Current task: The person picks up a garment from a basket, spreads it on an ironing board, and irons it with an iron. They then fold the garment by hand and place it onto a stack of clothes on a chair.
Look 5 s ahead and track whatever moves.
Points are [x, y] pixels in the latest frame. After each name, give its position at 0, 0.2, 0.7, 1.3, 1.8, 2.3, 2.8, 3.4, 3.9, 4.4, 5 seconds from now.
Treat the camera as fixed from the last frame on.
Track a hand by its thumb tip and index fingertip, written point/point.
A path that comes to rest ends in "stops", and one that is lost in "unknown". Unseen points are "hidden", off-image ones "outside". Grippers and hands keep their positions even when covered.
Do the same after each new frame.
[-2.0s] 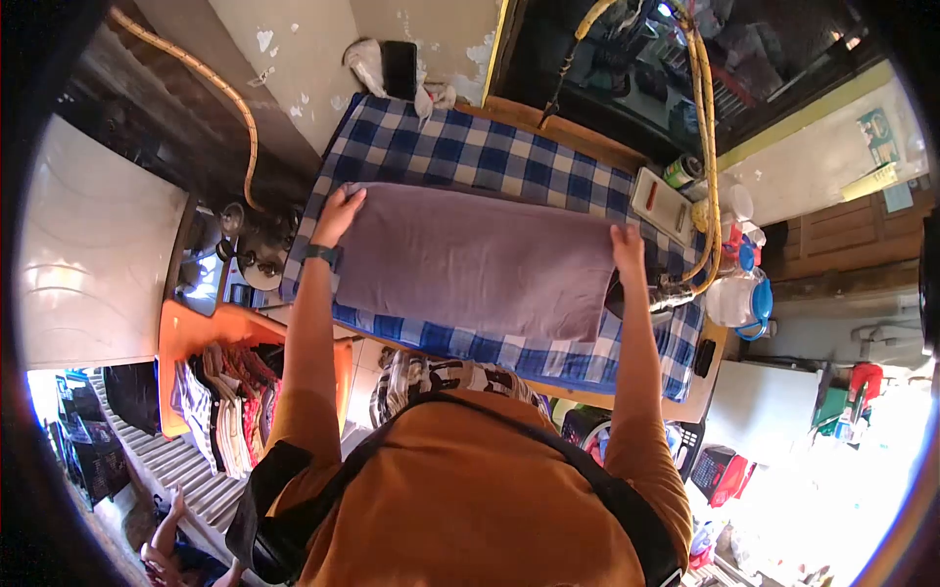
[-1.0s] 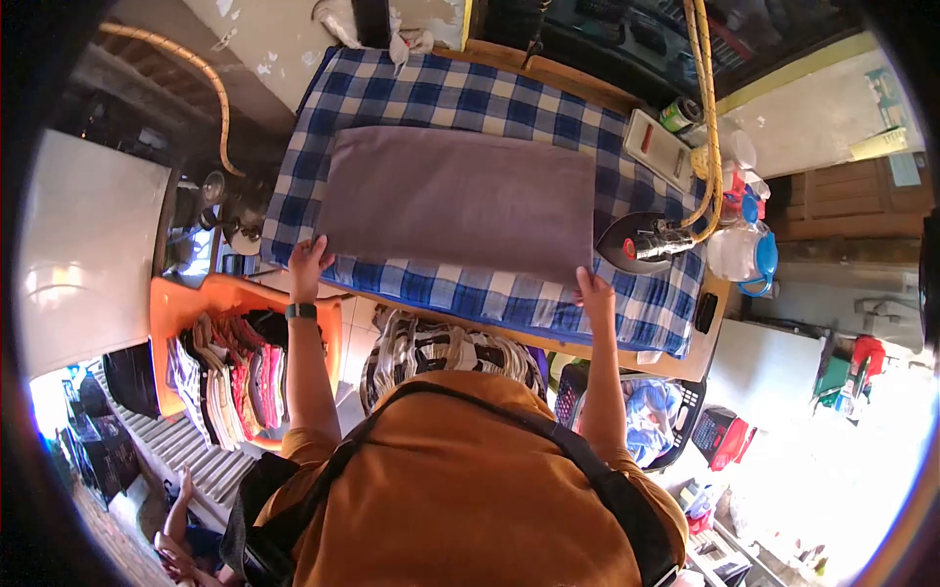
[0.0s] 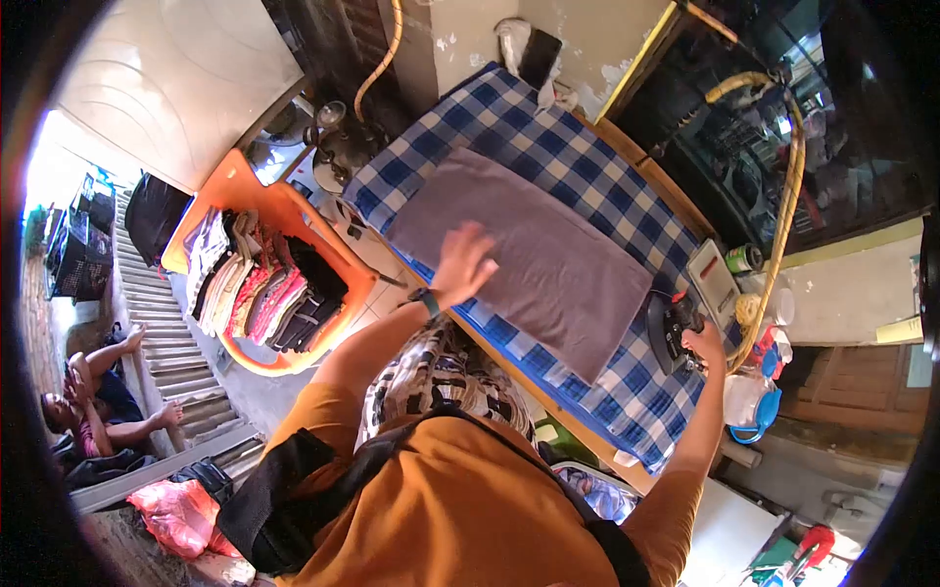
mauve cloth garment: [524, 258] [524, 258] [524, 258] [524, 258] [524, 258] [524, 258] [522, 255] [493, 237] stops
black steam iron with hose: [673, 329] [666, 311] [438, 250] [510, 217] [598, 296] [606, 342] [673, 357] [673, 357] [670, 339] [637, 316] [605, 252]
left hand: [489, 263]/[486, 238] [428, 196]/[410, 181] [447, 158]/[444, 151] [360, 196]/[360, 191] [396, 222]/[391, 228] [391, 223]/[389, 229] [523, 321]/[522, 297] [524, 343]/[526, 334] [522, 226]/[508, 203] [560, 200]/[563, 181] [544, 183]/[551, 164]
right hand: [684, 330]/[688, 316] [669, 309]/[674, 308] [447, 246]/[453, 224] [519, 206]/[534, 214] [601, 291]/[609, 297] [615, 334]/[621, 342] [604, 338]/[616, 352] [568, 287]/[590, 258] [674, 350]/[681, 319] [634, 325]/[653, 305] [588, 258]/[616, 269]

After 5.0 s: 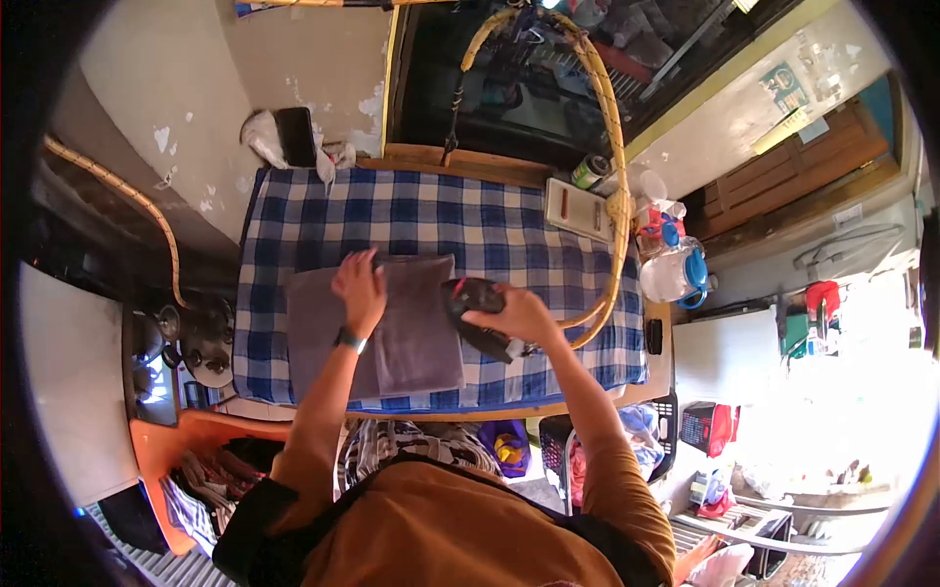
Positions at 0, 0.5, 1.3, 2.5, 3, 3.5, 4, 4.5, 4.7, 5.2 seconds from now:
mauve cloth garment: [379, 327] [379, 327] [379, 327] [379, 327] [427, 342] [434, 353] [437, 358] [445, 363] stops
black steam iron with hose: [480, 314] [386, 324] [557, 329] [440, 330] [569, 342] [569, 342] [548, 304] [405, 402] [409, 380] [557, 307]
left hand: [380, 268]/[374, 248] [303, 377]/[277, 373] [444, 375]/[443, 353] [420, 404]/[430, 385] [445, 396]/[455, 382] [354, 344]/[364, 337] [359, 327]/[353, 325] [344, 312]/[339, 306] [314, 315]/[312, 309] [371, 390]/[364, 392]
right hand: [467, 317]/[494, 296] [372, 326]/[409, 315] [535, 291]/[557, 308] [431, 293]/[464, 281] [481, 333]/[472, 295] [522, 315]/[526, 270] [541, 283]/[542, 271] [398, 390]/[405, 358] [398, 364]/[413, 346] [550, 281]/[573, 269]

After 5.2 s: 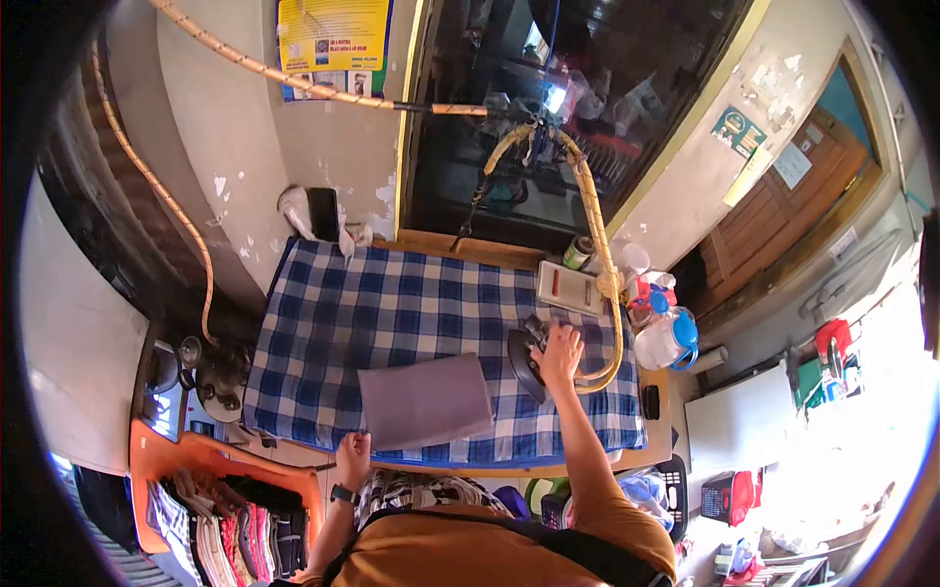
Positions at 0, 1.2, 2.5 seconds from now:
mauve cloth garment: [426, 401] [431, 423] [424, 420]
black steam iron with hose: [532, 357] [552, 373] [552, 373]
left hand: [367, 432]/[361, 435] [379, 447]/[372, 449] [357, 444]/[352, 445]
right hand: [533, 342]/[553, 330] [473, 401]/[495, 390] [555, 328]/[549, 326]

